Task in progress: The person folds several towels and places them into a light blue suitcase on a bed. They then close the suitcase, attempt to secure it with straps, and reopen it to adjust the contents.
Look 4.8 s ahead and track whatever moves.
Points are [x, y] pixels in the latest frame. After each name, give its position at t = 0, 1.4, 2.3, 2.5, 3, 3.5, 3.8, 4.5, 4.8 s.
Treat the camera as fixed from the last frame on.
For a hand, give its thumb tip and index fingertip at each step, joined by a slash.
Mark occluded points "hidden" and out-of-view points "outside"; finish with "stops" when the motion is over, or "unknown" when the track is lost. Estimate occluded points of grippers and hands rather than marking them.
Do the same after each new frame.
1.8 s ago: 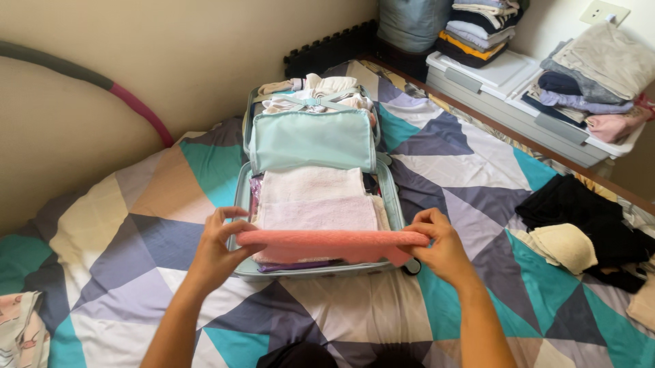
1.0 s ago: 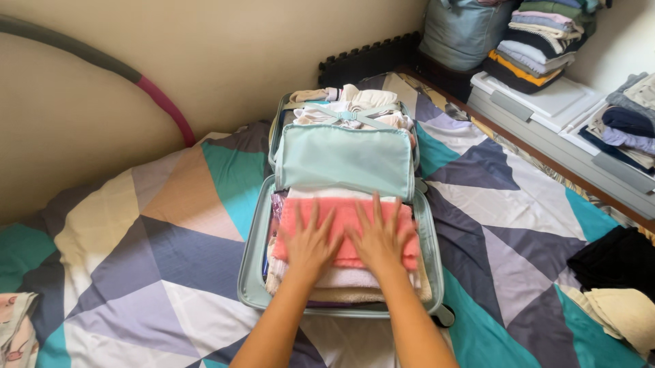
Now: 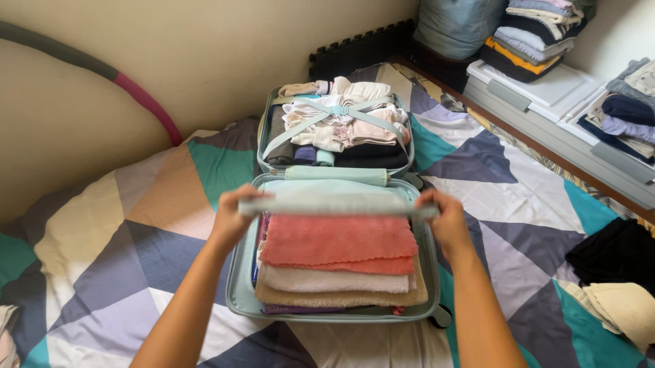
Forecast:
left hand: [269, 205]/[271, 199] [291, 329]/[291, 290] [269, 302]/[278, 295] [287, 316]/[277, 299] [341, 302]/[358, 249] [337, 301]/[352, 253] [354, 314]/[357, 261] [382, 304]/[388, 252] [380, 298]/[401, 270]
right hand: [414, 216]/[413, 208] [392, 311]/[397, 293] [393, 313]/[396, 303] [375, 290]/[391, 290] [354, 269]/[355, 235] [363, 269]/[393, 242] [369, 266]/[412, 256] [416, 255]/[410, 245] [420, 211]/[408, 197]

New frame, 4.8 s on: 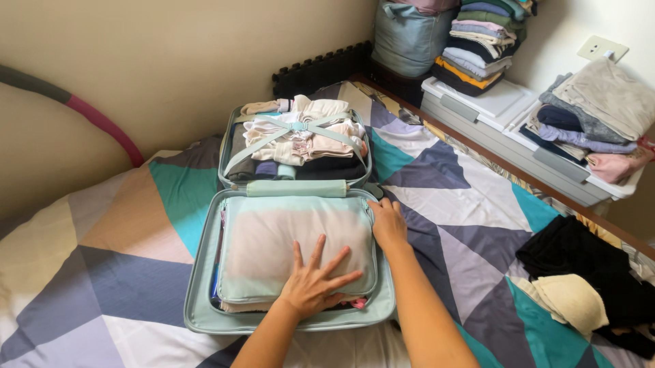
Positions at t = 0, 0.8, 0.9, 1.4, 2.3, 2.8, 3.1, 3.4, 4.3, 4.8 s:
left hand: [342, 300]/[360, 271] [348, 308]/[361, 273] [354, 309]/[361, 274] [328, 308]/[339, 270] [218, 296]/[217, 293] [209, 300]/[198, 284] [194, 306]/[191, 289] [190, 302]/[189, 288] [216, 297]/[201, 274] [213, 299]/[207, 279]
right hand: [379, 217]/[369, 204] [389, 265]/[381, 264] [387, 283]/[379, 281] [373, 309]/[373, 309] [356, 317]/[359, 315] [273, 315]/[280, 314] [219, 318]/[227, 319] [214, 313]/[222, 313] [227, 221]/[234, 219] [289, 205]/[295, 195]

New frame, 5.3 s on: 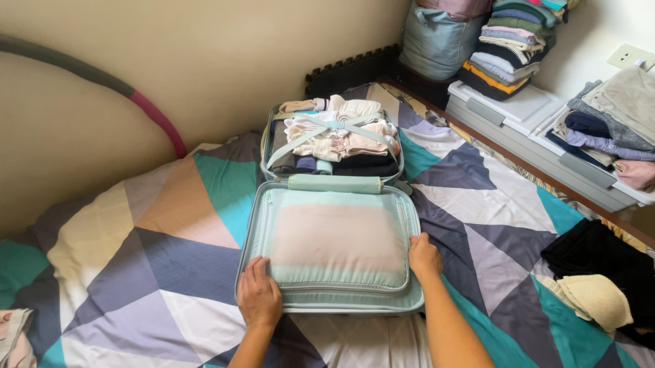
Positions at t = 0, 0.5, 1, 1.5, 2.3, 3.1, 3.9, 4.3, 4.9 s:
light blue patterned suitcase: [335, 194] [331, 198] [314, 195] [307, 193] [315, 200] [316, 248] [327, 246] [333, 246] [324, 248]
left hand: [270, 278]/[267, 260] [307, 273]/[278, 253] [248, 236]/[236, 217] [364, 258]/[358, 237] [344, 275]/[351, 259] [278, 304]/[270, 310] [190, 243]/[183, 229] [195, 246]/[177, 250] [186, 230]/[178, 239]
right hand: [413, 238]/[421, 242] [403, 252]/[410, 256] [346, 273]/[355, 280] [376, 223]/[386, 212] [374, 234]/[384, 228] [315, 299]/[329, 304] [358, 251]/[365, 229] [336, 258]/[365, 235] [325, 264]/[356, 231]

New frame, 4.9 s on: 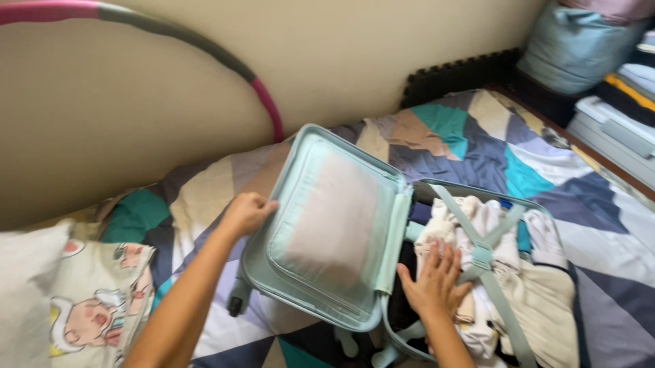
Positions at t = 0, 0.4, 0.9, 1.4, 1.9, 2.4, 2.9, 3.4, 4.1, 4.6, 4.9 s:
light blue patterned suitcase: [399, 250] [420, 254] [455, 235] [449, 231] [473, 243] [493, 263] [508, 269] [512, 270] [506, 270] [508, 274] [504, 269]
left hand: [278, 206]/[268, 213] [375, 180]/[353, 192] [534, 252]/[515, 250] [366, 230]/[366, 242] [405, 253]/[408, 259] [479, 287]/[465, 240] [566, 313]/[566, 268] [560, 295]/[555, 253] [393, 293]/[399, 283] [398, 306]/[392, 312] [391, 303]/[394, 306]
right hand: [399, 268]/[438, 242] [406, 262]/[438, 242] [524, 242]/[497, 231] [551, 269]/[533, 269] [596, 276]/[580, 267] [607, 275]/[612, 268] [583, 267]/[596, 241] [591, 263]/[603, 242] [591, 269]/[607, 248] [592, 271]/[609, 250] [588, 265]/[606, 244]

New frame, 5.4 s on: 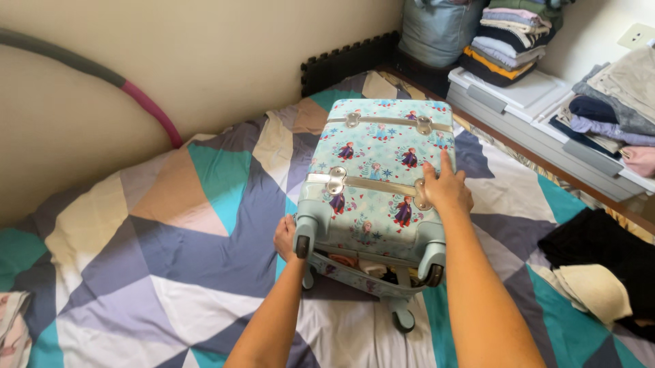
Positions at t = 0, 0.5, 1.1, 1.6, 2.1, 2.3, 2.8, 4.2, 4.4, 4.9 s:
light blue patterned suitcase: [377, 189] [376, 194] [375, 196] [371, 195] [362, 193] [361, 185] [370, 179] [367, 181] [357, 176] [348, 188]
left hand: [288, 217]/[292, 223] [285, 229]/[281, 237] [306, 268]/[303, 275] [355, 277]/[352, 282] [338, 265]/[347, 270] [326, 252]/[332, 255] [282, 227]/[286, 233] [306, 278]/[312, 278] [271, 256]/[280, 259] [284, 259]/[263, 260]
right hand: [424, 166]/[445, 152] [408, 183]/[436, 164] [411, 193]/[440, 174] [404, 188]/[434, 169] [414, 188]/[436, 169] [413, 188]/[438, 169] [361, 206]/[396, 190] [346, 249]/[341, 185] [312, 237]/[322, 178] [324, 240]/[301, 185]

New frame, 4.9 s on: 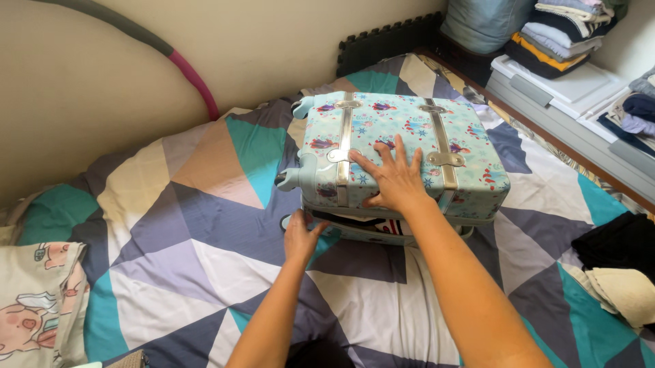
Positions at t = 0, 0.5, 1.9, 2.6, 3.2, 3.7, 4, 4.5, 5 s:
left hand: [327, 224]/[307, 223] [323, 204]/[314, 207] [334, 225]/[331, 233] [384, 240]/[383, 243] [399, 238]/[389, 238] [395, 256]/[401, 226] [403, 248]/[407, 227] [381, 179]/[353, 152] [326, 172]/[310, 161]
right hand: [370, 208]/[354, 153] [367, 203]/[367, 140] [391, 173]/[415, 135] [388, 173]/[412, 134] [387, 175]/[410, 135] [384, 173]/[409, 135] [384, 174]/[409, 135] [451, 159]/[481, 138] [389, 197]/[417, 194]

